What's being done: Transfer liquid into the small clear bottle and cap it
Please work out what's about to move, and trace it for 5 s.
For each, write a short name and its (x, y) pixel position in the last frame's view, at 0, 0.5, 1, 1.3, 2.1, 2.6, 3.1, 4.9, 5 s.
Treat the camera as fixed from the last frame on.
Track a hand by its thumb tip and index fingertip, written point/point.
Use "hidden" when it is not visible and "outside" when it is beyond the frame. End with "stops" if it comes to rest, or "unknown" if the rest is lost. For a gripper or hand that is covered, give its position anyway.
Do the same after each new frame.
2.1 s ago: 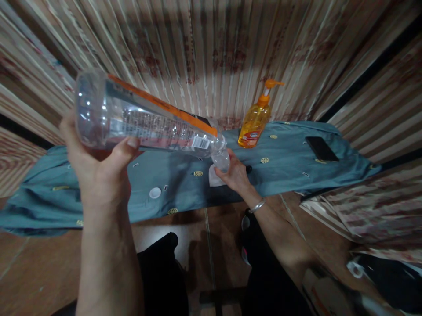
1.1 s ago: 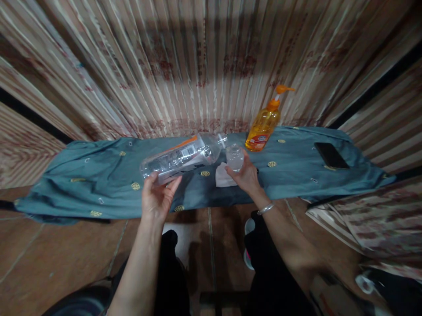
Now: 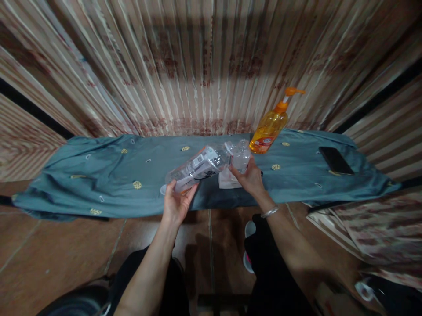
large clear bottle with orange label: (196, 169) (196, 165) (196, 164) (199, 164) (186, 160) (177, 150) stops
black bottle cap: (260, 174) (260, 174) (260, 174) (260, 174) (260, 174) (260, 174) (260, 174) (244, 142) (244, 142)
left hand: (176, 180)/(181, 174) (175, 178)/(180, 172) (175, 177)/(180, 171) (176, 178)/(181, 172) (170, 175)/(183, 173) (186, 176)/(190, 173) (219, 169)/(216, 163) (238, 156)/(233, 151) unknown
right hand: (230, 166)/(241, 153) (229, 166)/(243, 152) (236, 165)/(253, 148) (242, 168)/(263, 142) (181, 157)/(195, 144) (167, 161)/(187, 134) (226, 182)/(230, 158) (242, 147)/(243, 144) (242, 148)/(241, 140)

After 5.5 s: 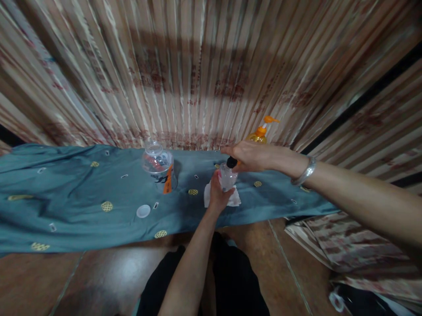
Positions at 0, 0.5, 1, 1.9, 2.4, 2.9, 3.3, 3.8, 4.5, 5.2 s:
small clear bottle with pink label: (227, 179) (227, 179) (227, 180) (227, 180) (227, 180) (228, 179) (228, 180) (228, 179) (222, 177) (199, 178)
black bottle cap: (231, 162) (231, 161) (232, 164) (231, 164) (231, 163) (230, 164) (230, 164) (231, 162) (223, 161) (194, 158)
white tissue: (226, 197) (226, 197) (226, 197) (226, 197) (226, 197) (226, 197) (226, 197) (226, 197) (226, 197) (213, 193)
right hand: (231, 169)/(229, 164) (228, 167)/(233, 163) (229, 169)/(229, 162) (228, 169)/(230, 163) (227, 170)/(228, 161) (228, 168)/(232, 163) (226, 168)/(235, 163) (225, 169)/(234, 161) (240, 158)/(240, 152) (211, 205)/(211, 186)

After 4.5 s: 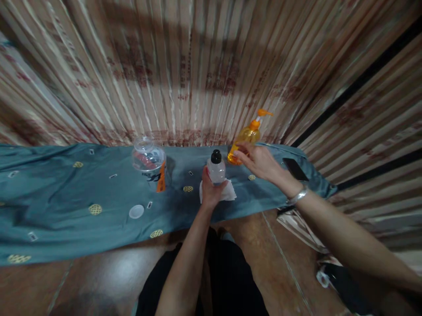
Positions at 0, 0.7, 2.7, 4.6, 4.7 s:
small clear bottle with pink label: (216, 172) (193, 174) (209, 180) (208, 176) (207, 175)
black bottle cap: (216, 156) (187, 155) (212, 163) (204, 157) (197, 154)
white tissue: (223, 191) (207, 189) (225, 164) (224, 175) (227, 185)
left hand: (219, 172)/(213, 166) (198, 174)/(194, 168) (207, 181)/(203, 172) (208, 176)/(205, 169) (206, 174)/(202, 167)
right hand: (234, 152)/(234, 146) (206, 201)/(205, 182) (223, 176)/(219, 160) (224, 177)/(218, 174) (222, 180)/(218, 179)

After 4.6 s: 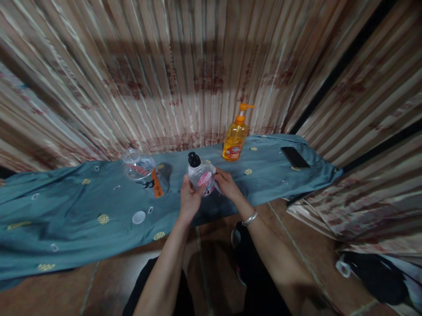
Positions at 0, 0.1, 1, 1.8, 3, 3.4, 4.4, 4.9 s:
small clear bottle with pink label: (200, 177) (198, 177) (199, 178) (193, 173) (206, 177) (207, 176) (235, 156) (237, 156)
black bottle cap: (194, 160) (186, 157) (194, 160) (178, 156) (206, 158) (207, 157) (241, 134) (243, 136)
white tissue: (212, 174) (217, 184) (214, 175) (209, 200) (218, 182) (217, 186) hidden (248, 159)
left hand: (200, 177)/(197, 171) (196, 176)/(194, 169) (201, 178)/(199, 173) (195, 175)/(192, 169) (202, 179)/(197, 170) (204, 177)/(200, 170) (236, 151)/(234, 146) (236, 149)/(234, 144)
right hand: (214, 176)/(208, 174) (214, 179)/(210, 178) (211, 176)/(205, 175) (207, 178)/(198, 187) (213, 178)/(209, 175) (212, 184)/(209, 177) unknown

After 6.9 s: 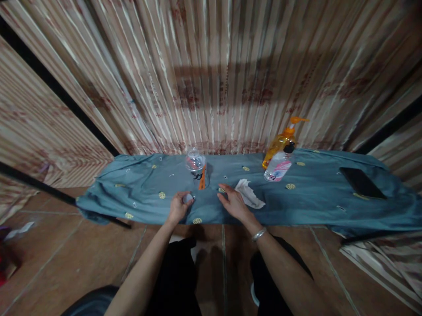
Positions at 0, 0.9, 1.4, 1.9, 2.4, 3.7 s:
white bottle cap: (189, 199) (204, 153) (191, 154) (196, 157) stops
left hand: (189, 192)/(187, 187) (204, 182)/(178, 164) (201, 167)/(192, 158) (207, 172)/(193, 160) (209, 179)/(192, 161) (209, 178)/(192, 161)
right hand: (218, 193)/(216, 185) (200, 161)/(202, 151) (197, 156)/(189, 156) (201, 159)/(198, 157) (200, 162)/(201, 156) (198, 163)/(198, 156)

